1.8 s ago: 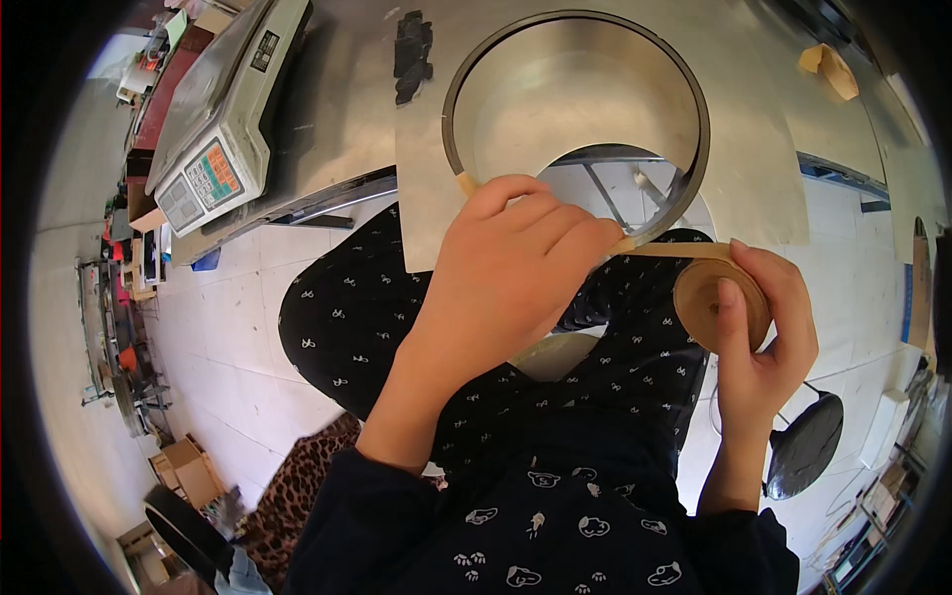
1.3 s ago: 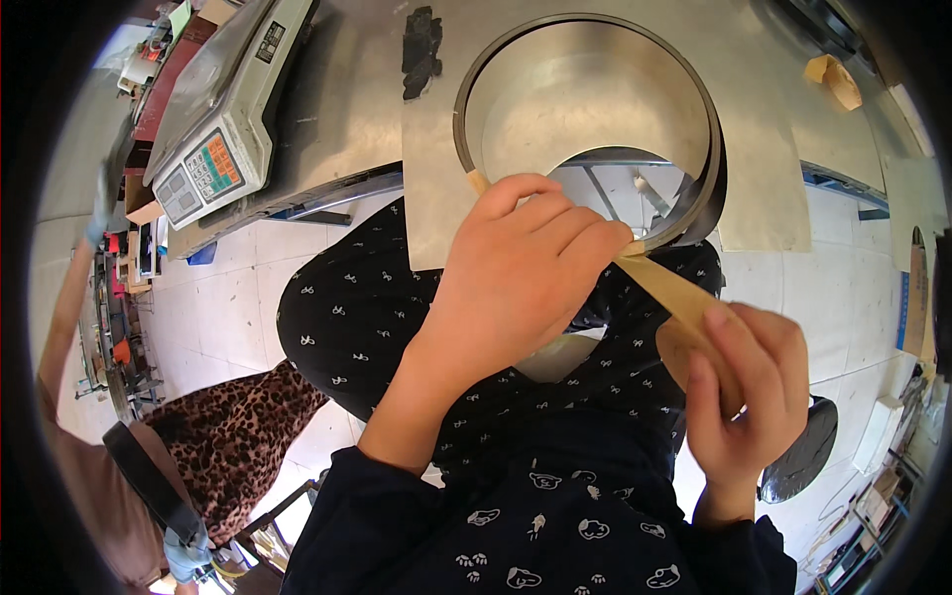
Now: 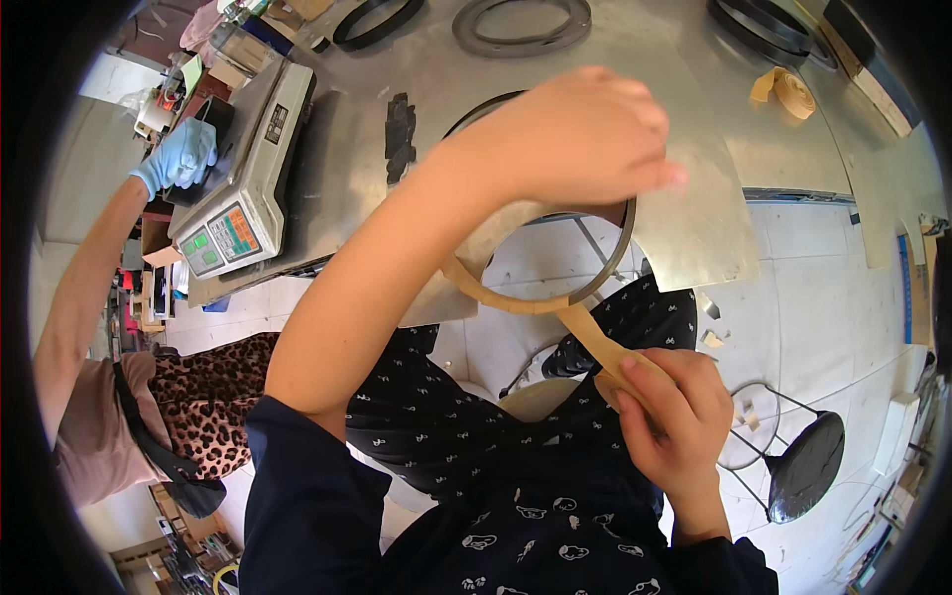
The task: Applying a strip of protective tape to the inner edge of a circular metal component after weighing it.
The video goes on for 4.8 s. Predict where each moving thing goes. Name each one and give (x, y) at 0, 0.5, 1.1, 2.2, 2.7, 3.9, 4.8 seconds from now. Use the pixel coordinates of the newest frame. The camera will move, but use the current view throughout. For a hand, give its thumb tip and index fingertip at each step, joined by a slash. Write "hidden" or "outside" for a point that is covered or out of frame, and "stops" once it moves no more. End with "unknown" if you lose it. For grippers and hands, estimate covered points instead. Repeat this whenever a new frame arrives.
large metal ring partly wrapped in tape: (533, 199) (532, 207) (535, 211) (519, 221) (500, 228) (528, 214) (528, 214)
roll of brown paper tape: (631, 388) (632, 395) (636, 397) (644, 396) (625, 323) (580, 267) (590, 337)
left hand: (657, 185)/(622, 163) (555, 80)/(517, 108) (558, 52)/(543, 90) (544, 323)/(562, 294) (554, 321)/(563, 300) (521, 253)/(567, 222) (577, 343)/(605, 319)
right hand: (625, 391)/(628, 361) (623, 399)/(626, 368) (628, 401)/(632, 371) (633, 396)/(632, 362) (617, 305)/(613, 264) (554, 241)/(555, 227) (608, 365)/(632, 317)

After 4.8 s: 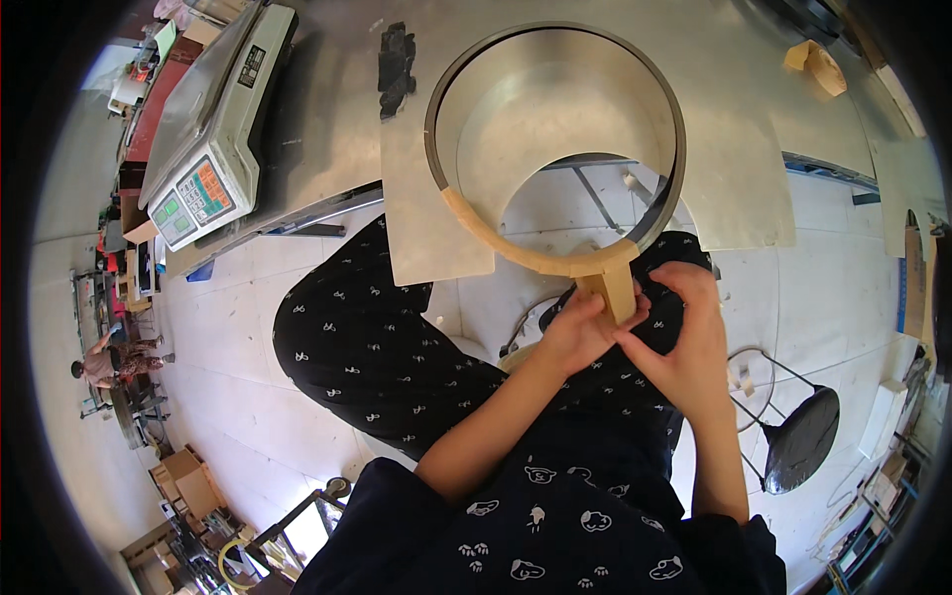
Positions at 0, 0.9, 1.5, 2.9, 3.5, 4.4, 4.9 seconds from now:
roll of brown paper tape: (607, 292) (653, 366) (621, 371) (637, 356) (745, 318) (600, 224) (608, 220)
left hand: (594, 299)/(622, 273) (455, 99)/(436, 69) (459, 63)/(466, 26) (569, 262)/(592, 238) (565, 262)/(590, 241) (539, 382)/(568, 359) (537, 193)/(593, 160)
right hand: (632, 327)/(664, 275) (649, 365)/(663, 345) (612, 374)/(621, 353) (629, 354)/(635, 334) (732, 300)/(758, 244) (578, 185)/(602, 168) (568, 165)/(578, 135)

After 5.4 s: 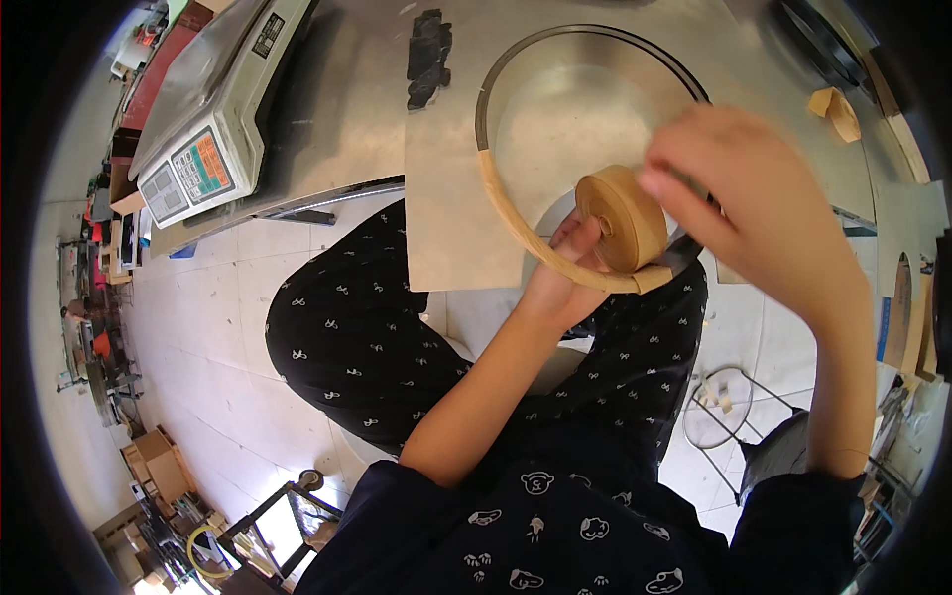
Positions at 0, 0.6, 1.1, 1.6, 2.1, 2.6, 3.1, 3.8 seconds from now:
large metal ring partly wrapped in tape: (599, 156) (599, 159) (590, 158) (579, 152) (580, 155) (589, 156) stops
roll of brown paper tape: (622, 217) (619, 298) (634, 344) (648, 362) (646, 360) (748, 414) (798, 312) (719, 188)
left hand: (581, 214)/(624, 188) (599, 296)/(624, 278) (621, 352)/(652, 333) (625, 299)/(653, 265) (633, 278)/(672, 186) (652, 290)/(679, 228) (657, 278)/(686, 232) (648, 280)/(666, 241)
right hand: (670, 178)/(684, 169) (685, 233)/(701, 230) (625, 382)/(663, 343) (649, 370)/(664, 345) (643, 363)/(650, 336) (743, 417)/(771, 375) (804, 290)/(824, 229) (708, 153)/(712, 118)

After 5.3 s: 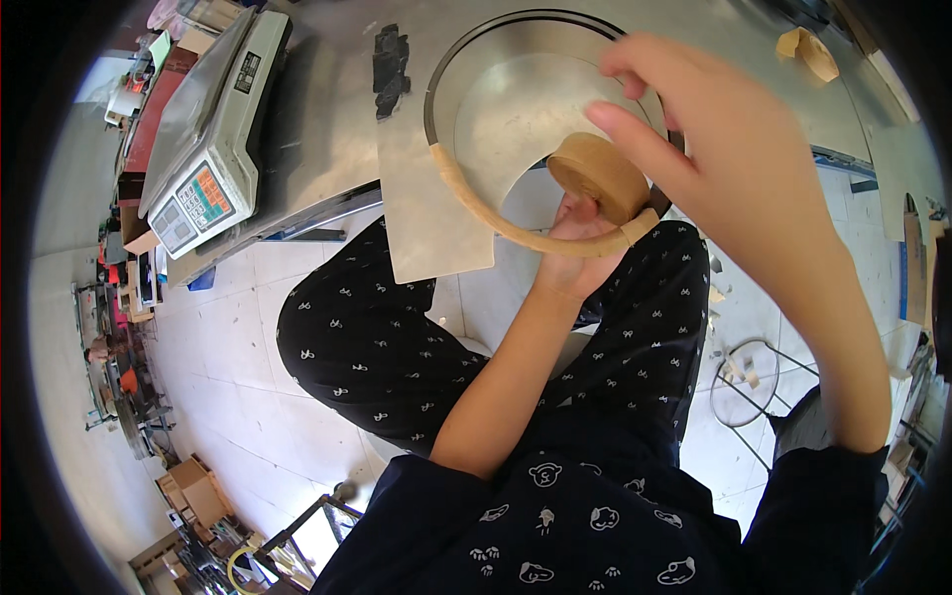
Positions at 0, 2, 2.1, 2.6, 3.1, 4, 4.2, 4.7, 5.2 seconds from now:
large metal ring partly wrapped in tape: (552, 131) (565, 136) (565, 135) (605, 126) (557, 136) (538, 139) (530, 150) (533, 152) (486, 170)
roll of brown paper tape: (598, 177) (622, 372) (622, 372) (636, 372) (593, 379) (600, 367) (596, 373) (604, 362) (678, 390)
left hand: (578, 195)/(608, 154) (466, 49)/(477, 25) (468, 49)/(479, 23) (560, 286)/(565, 246) (474, 266)/(483, 241) (666, 93)/(618, 76) (615, 57)/(579, 61) (531, 277)/(545, 248) (531, 269)/(543, 249)
right hand: (614, 123)/(633, 85) (617, 375)/(630, 353) (614, 377)/(629, 354) (628, 375)/(644, 352) (580, 380)/(590, 361) (588, 372)/(596, 352) (588, 372)/(596, 352) (597, 367)/(597, 341) (668, 388)/(689, 336)

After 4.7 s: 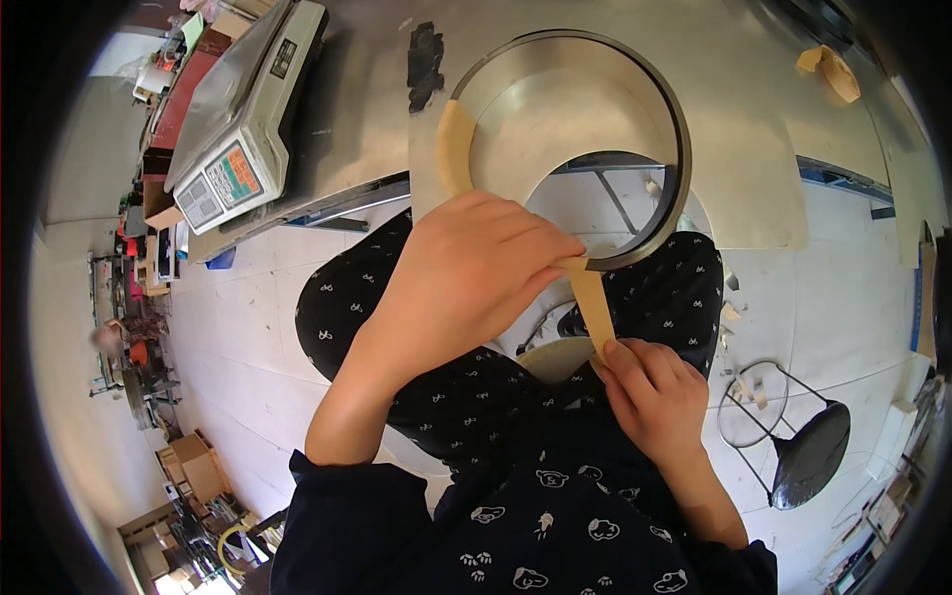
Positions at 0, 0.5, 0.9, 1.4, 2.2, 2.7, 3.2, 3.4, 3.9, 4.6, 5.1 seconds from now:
large metal ring partly wrapped in tape: (564, 150) (523, 163) (514, 160) (507, 162) (562, 153) (562, 153) (562, 153) (562, 153) (558, 146) (557, 155) (557, 155)
roll of brown paper tape: (617, 367) (687, 391) (691, 249) (661, 200) (606, 217) (607, 216) (608, 313) (629, 339) (668, 394) (677, 398) (672, 402)
left hand: (553, 274)/(570, 247) (554, 267)/(567, 248) (563, 274)/(571, 255) (572, 275)/(567, 258) (565, 191)/(615, 169) (578, 230)/(610, 207) (600, 327)/(632, 299) (586, 319)/(614, 269) (557, 254)/(566, 230) (534, 328)/(547, 269) (525, 503)/(574, 307)
right hand: (610, 372)/(612, 346) (677, 391)/(701, 336) (683, 209)/(688, 149) (645, 158)/(654, 110) (584, 162)/(607, 146) (631, 192)/(649, 165) (614, 342)/(643, 307) (636, 350)/(647, 327) (669, 385)/(678, 355) (678, 392)/(700, 347) (672, 405)/(714, 351)

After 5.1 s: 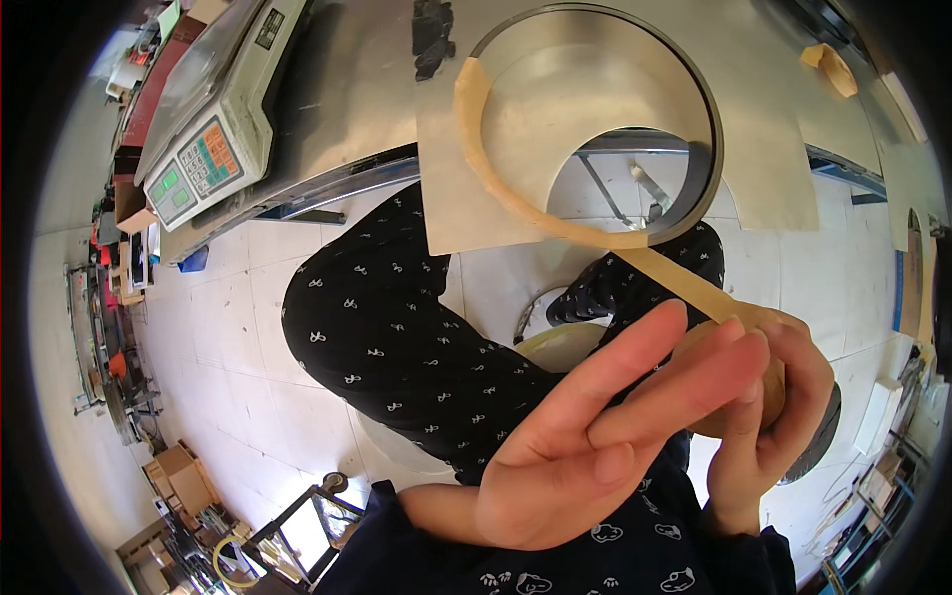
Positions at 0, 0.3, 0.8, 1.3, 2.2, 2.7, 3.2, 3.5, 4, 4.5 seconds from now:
large metal ring partly wrapped in tape: (589, 126) (589, 126) (589, 126) (589, 126) (589, 126) (589, 126) (589, 126) (589, 126) (595, 127) (618, 129)
roll of brown paper tape: (729, 379) (731, 378) (738, 376) (737, 373) (738, 372) (738, 372) (723, 369) (734, 378) (764, 379) (807, 306)
left hand: (619, 505)/(662, 283) (641, 494)/(673, 271) (663, 481)/(678, 285) (668, 475)/(690, 293) unknown
right hand: (728, 382)/(767, 326) (721, 374)/(739, 326) (711, 398)/(735, 331) (744, 436)/(732, 342) (751, 438)/(727, 341) (699, 463)/(726, 341) (726, 400)/(724, 335) (700, 377)/(752, 332) (744, 380)/(785, 338) (815, 287)/(834, 236)

